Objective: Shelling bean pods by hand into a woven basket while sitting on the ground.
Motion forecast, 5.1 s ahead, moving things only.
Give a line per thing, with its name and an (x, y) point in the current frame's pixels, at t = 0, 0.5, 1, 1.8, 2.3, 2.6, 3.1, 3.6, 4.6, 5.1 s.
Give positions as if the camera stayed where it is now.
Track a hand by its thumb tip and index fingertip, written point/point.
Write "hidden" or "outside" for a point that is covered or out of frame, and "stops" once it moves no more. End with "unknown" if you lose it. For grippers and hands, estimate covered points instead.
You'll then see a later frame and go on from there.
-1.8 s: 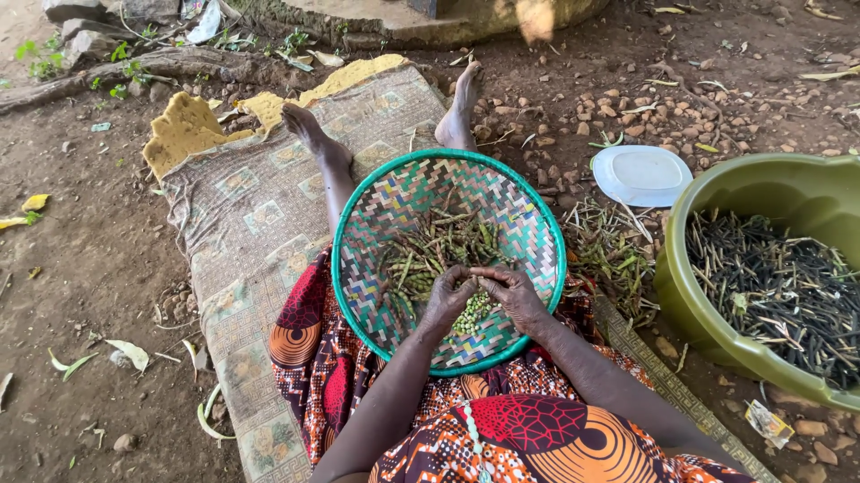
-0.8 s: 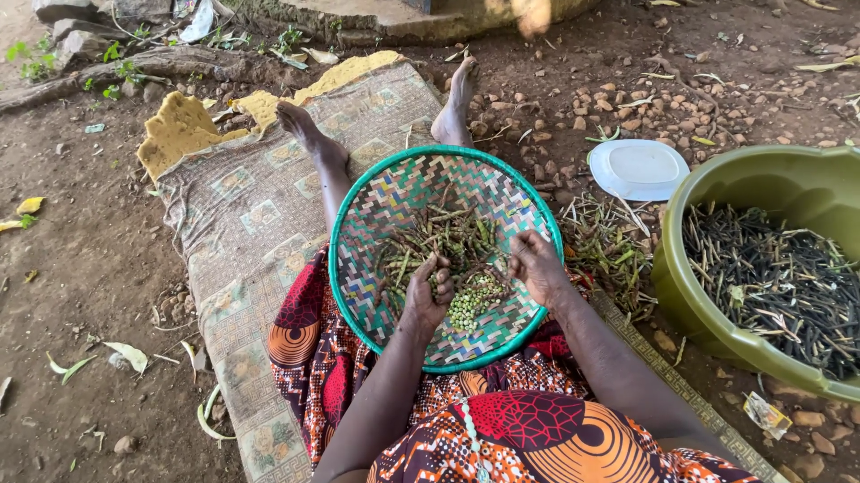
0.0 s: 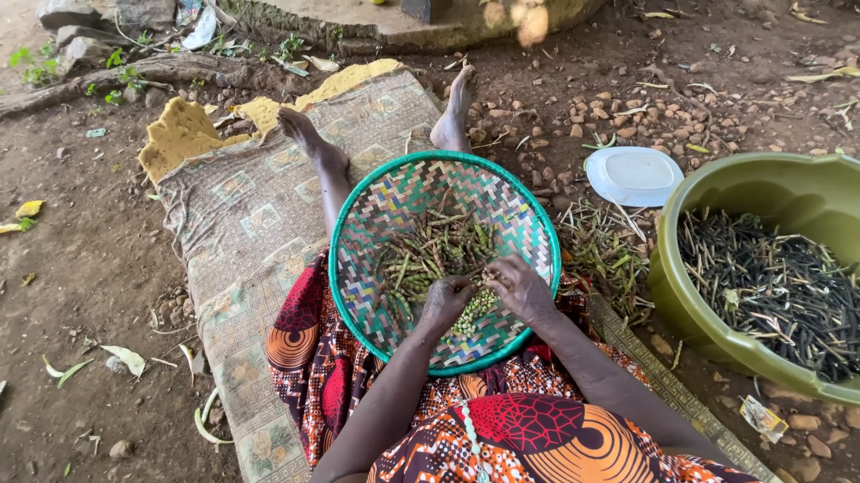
green bean pod: hidden hidden hidden hidden hidden hidden hidden (439, 261) (476, 271) (475, 274)
left hand: (473, 286)/(477, 285) (478, 284)/(479, 284) (476, 286)/(475, 290) (481, 281)/(479, 292) (476, 290)/(477, 279) (482, 285)/(475, 293) (472, 293)/(481, 290) (438, 265)/(447, 274) (465, 271)/(469, 268) (473, 281)/(477, 280)
right hand: (487, 281)/(485, 270) (485, 274)/(484, 282) (480, 279)/(479, 284) (480, 281)/(467, 273) (486, 276)/(477, 264) (477, 284)/(475, 291) (499, 287)/(492, 287) (558, 259)/(562, 248) (477, 264)/(480, 261) (474, 265)/(476, 272)

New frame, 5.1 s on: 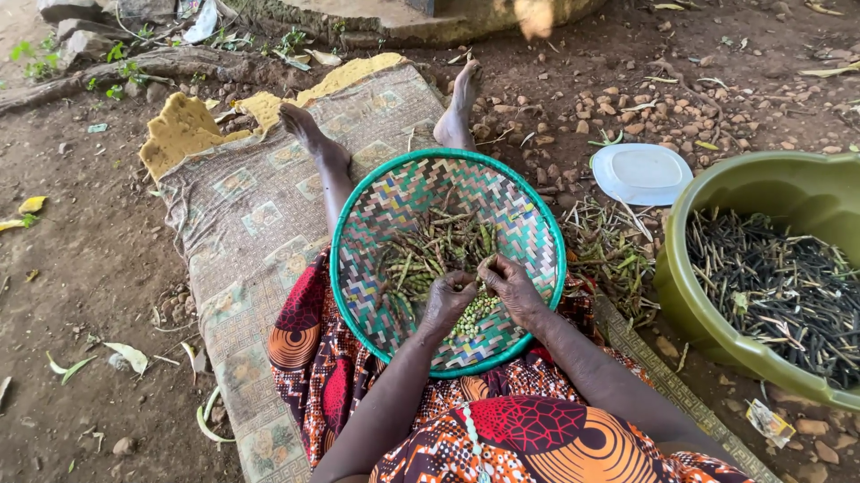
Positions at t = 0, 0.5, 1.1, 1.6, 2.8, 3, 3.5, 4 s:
left hand: (478, 282)/(481, 280) (478, 288)/(474, 288) (469, 285)/(468, 286) (475, 275)/(473, 284) (463, 272)/(468, 278) (466, 274)/(471, 283) (469, 270)/(476, 286) (479, 280)/(480, 290)
right hand: (478, 266)/(481, 273) (479, 274)/(477, 278) (478, 278)/(471, 274) (477, 281)/(465, 262) (479, 276)/(473, 264) (476, 277)/(471, 265) (480, 277)/(478, 272) (483, 272)/(480, 266)

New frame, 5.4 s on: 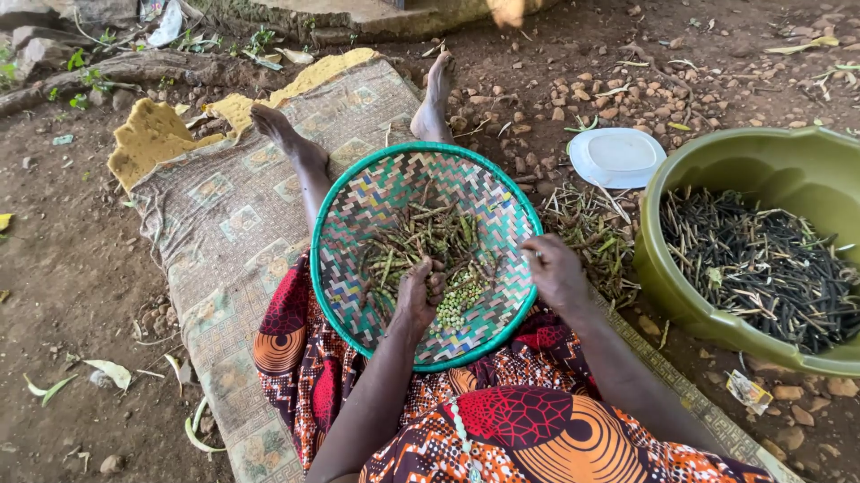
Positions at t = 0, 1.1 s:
green bean pod: (426, 258) (467, 267)
left hand: (427, 259)/(440, 267) (457, 269)/(456, 290)
right hand: (523, 256)/(517, 251) (472, 252)/(473, 248)

